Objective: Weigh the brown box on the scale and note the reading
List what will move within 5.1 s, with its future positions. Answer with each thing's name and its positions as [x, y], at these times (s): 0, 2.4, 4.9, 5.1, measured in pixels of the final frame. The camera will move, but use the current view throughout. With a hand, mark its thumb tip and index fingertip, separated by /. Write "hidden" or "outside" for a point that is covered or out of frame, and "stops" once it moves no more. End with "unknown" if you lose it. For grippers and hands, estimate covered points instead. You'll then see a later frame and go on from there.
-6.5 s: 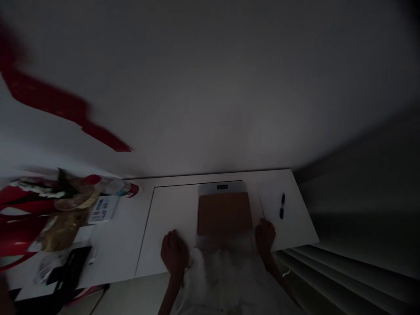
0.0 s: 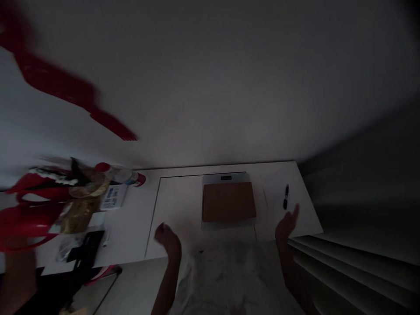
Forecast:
black pen: [286, 197] [280, 192] [285, 188] [284, 203]

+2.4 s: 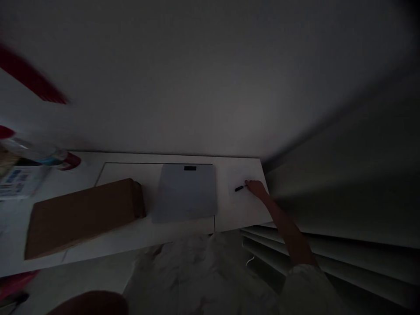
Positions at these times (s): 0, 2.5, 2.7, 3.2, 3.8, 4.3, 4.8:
brown cardboard box: [84, 216] [84, 216] [84, 216] [84, 216] [89, 210] [187, 187] [188, 189]
black pen: [243, 186] [248, 182] [247, 196] [239, 195] stops
right hand: [249, 186]/[248, 185] [248, 179]/[245, 175] [249, 193]/[244, 188] [188, 196]/[189, 186] [130, 228]/[146, 195] [208, 202]/[216, 187] [217, 200]/[218, 190]

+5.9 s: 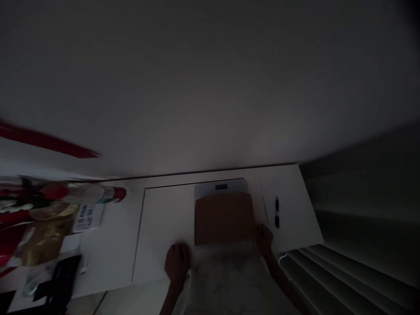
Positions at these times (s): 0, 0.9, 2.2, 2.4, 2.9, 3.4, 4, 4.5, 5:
left hand: [183, 246]/[184, 250] [183, 247]/[184, 250] [183, 246]/[184, 250] [183, 247]/[184, 249] [183, 246]/[184, 250] [183, 246]/[184, 250] [183, 247]/[184, 250] [183, 246]/[184, 250] [182, 241]/[184, 241]
right hand: [257, 226]/[257, 234] [257, 225]/[256, 234] [258, 225]/[257, 234] [258, 225]/[257, 234] [257, 225]/[257, 234] [258, 226]/[257, 233] [258, 225]/[257, 234] [258, 225]/[257, 232] [266, 219]/[262, 220]

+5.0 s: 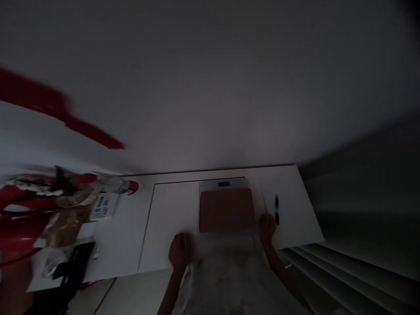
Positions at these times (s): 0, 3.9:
black pen: [277, 209] [295, 185]
right hand: [266, 215]/[262, 217] [284, 180]/[285, 185]

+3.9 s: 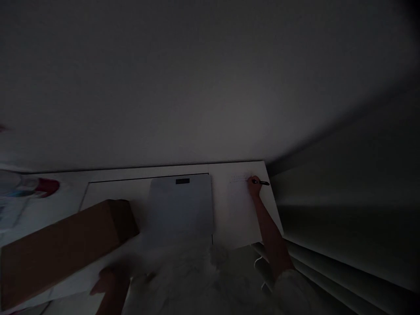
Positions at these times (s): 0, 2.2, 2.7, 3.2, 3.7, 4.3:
brown cardboard box: [67, 249] [38, 264] [40, 260] [127, 221] [173, 215] [183, 210]
black pen: [259, 182] [237, 209] stops
right hand: [251, 177]/[252, 182] [99, 261]/[128, 216] [83, 272]/[115, 216] [171, 228]/[179, 203] [200, 227]/[205, 207] [221, 217]/[220, 221]

